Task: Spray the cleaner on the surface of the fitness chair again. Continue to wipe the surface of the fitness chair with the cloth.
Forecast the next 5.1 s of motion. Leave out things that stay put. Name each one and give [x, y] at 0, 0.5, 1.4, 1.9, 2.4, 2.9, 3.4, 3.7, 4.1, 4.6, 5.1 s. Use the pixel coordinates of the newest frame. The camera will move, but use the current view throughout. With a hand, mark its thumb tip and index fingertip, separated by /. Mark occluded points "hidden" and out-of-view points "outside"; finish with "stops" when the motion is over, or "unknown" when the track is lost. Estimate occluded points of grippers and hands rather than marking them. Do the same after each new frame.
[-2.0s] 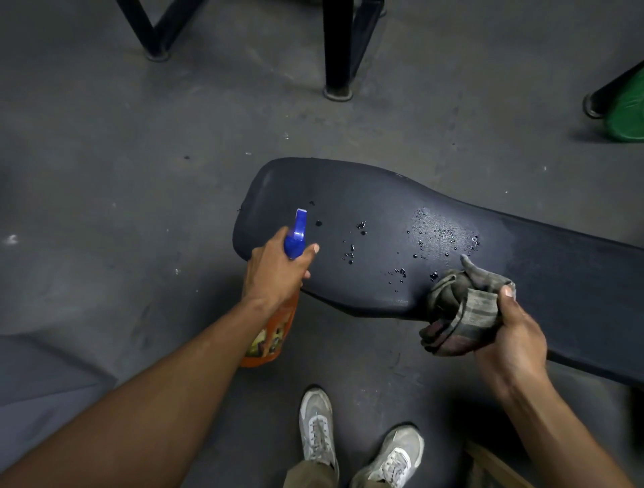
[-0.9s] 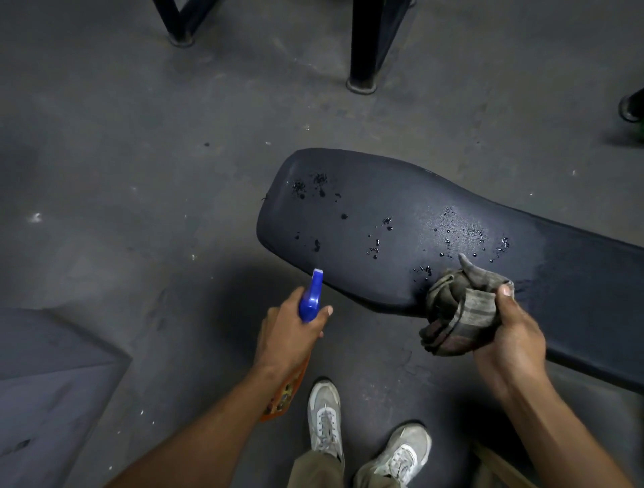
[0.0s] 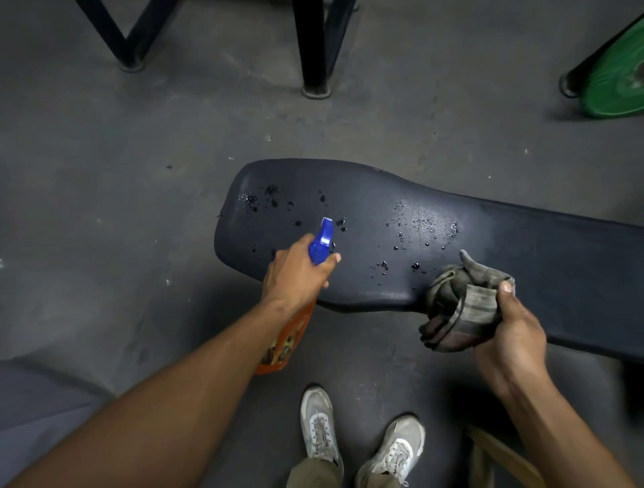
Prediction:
orange spray bottle with blue nozzle: [299, 317] [335, 314] [643, 264] [639, 248] [643, 235] outside outside stops
grey striped cloth: [465, 306] [501, 323] outside outside outside [633, 365] [576, 344] [508, 300] [467, 254] [435, 237] [440, 219]
left hand: [337, 250]/[321, 256] [383, 249]/[363, 254] outside outside outside outside [528, 271]/[511, 236] [434, 296]/[428, 266] [406, 304]/[397, 278] [394, 291]/[383, 249] [383, 292]/[374, 245]
right hand: [503, 284]/[473, 272] [551, 306]/[514, 288] outside outside outside outside/[635, 332] [623, 329]/[582, 311] [541, 280]/[510, 269] [462, 267]/[483, 237] [425, 249]/[444, 222] [434, 228]/[456, 204]

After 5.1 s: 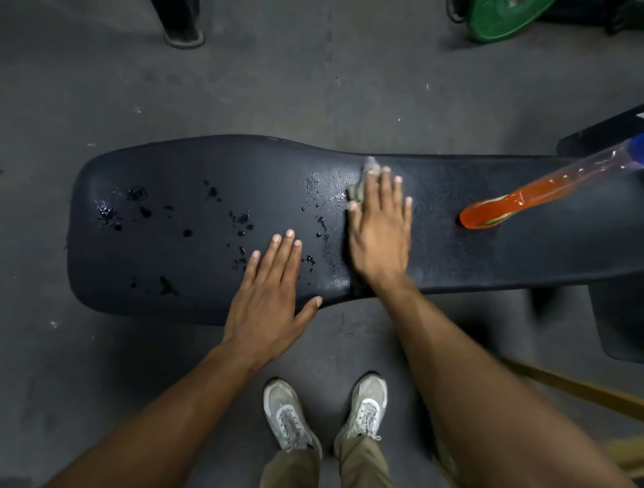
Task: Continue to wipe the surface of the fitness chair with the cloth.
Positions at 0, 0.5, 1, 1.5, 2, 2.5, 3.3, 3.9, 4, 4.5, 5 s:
grey striped cloth: [362, 191] [393, 202] [399, 201] [379, 195] [343, 214] [289, 203] [327, 230] [288, 184] [304, 181] [259, 183] [280, 241]
left hand: [317, 294]/[294, 239] [318, 301]/[295, 239] [319, 305]/[292, 243] [320, 308]/[290, 245] [316, 308]/[292, 242] [306, 310]/[273, 243] [229, 253]/[187, 204] stops
right hand: [357, 203]/[376, 169] [401, 187]/[421, 159] [410, 191]/[414, 165] [383, 200]/[385, 167] [347, 224]/[349, 191] [293, 218]/[292, 187] [328, 247]/[331, 212] [288, 176]/[290, 145] [305, 145]/[313, 123] [258, 175]/[255, 144] [288, 260]/[285, 223]

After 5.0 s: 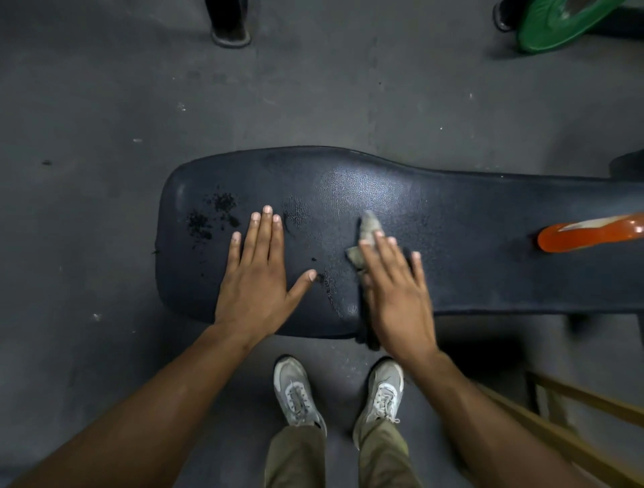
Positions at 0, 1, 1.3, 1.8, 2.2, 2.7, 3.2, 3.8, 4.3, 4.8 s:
grey striped cloth: [362, 257] [315, 263] [266, 303] [210, 261] [274, 238] [308, 229] [274, 225] [234, 196] [219, 204] [200, 221]
left hand: [311, 269]/[272, 216] [241, 298]/[193, 262] [213, 295]/[177, 254] [188, 289]/[165, 246] [182, 294]/[162, 244] [195, 284]/[173, 237] [252, 326]/[223, 277] [295, 311]/[268, 267] [271, 305]/[229, 264] [262, 323]/[218, 285]
right hand: [370, 276]/[369, 238] [322, 288]/[319, 249] [293, 328]/[273, 293] [217, 292]/[215, 252] [274, 218]/[285, 184] [314, 216]/[319, 180] [275, 213]/[268, 180] [225, 181]/[210, 159] [206, 179]/[190, 161] [173, 199]/[158, 177]

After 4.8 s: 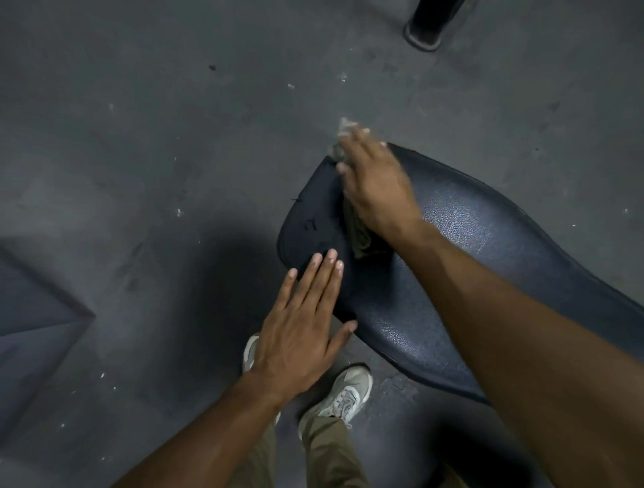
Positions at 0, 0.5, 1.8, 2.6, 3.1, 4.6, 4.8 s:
grey striped cloth: [349, 196] [344, 190] [293, 249] [311, 265] [313, 267] [462, 339] [525, 401]
left hand: [350, 317]/[333, 261] [319, 311]/[298, 256] [309, 329]/[271, 284] [328, 208]/[347, 181] [325, 207]/[352, 176] [416, 313]/[427, 264] [445, 343]/[460, 288]
right hand: [343, 165]/[340, 139] [336, 146]/[333, 130] [314, 275]/[294, 253] [330, 316]/[312, 274] [331, 313]/[312, 271] [466, 348]/[478, 317] [526, 423]/[533, 386]

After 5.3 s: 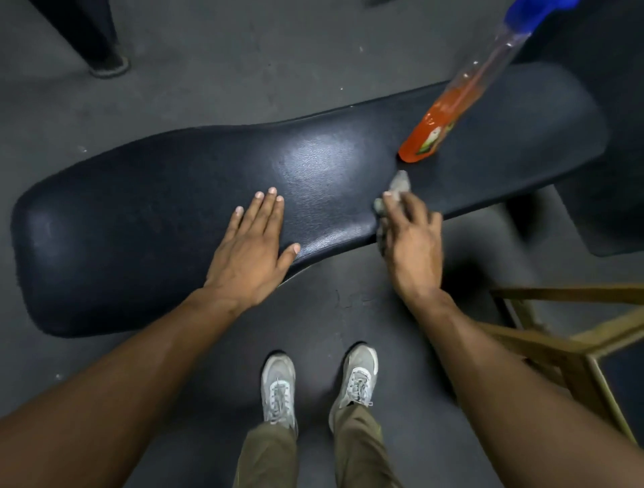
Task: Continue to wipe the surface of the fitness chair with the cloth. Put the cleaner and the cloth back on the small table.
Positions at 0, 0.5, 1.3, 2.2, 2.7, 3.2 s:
orange spray bottle with blue nozzle: [473, 80] [473, 80] [441, 91] outside outside outside
grey striped cloth: [390, 203] [457, 226] [617, 212] outside outside outside
left hand: [295, 239]/[276, 191] [329, 223]/[318, 169] [527, 70]/[505, 13] outside outside outside
right hand: [389, 219]/[388, 196] [471, 225]/[470, 207] [641, 210]/[638, 196] outside outside outside

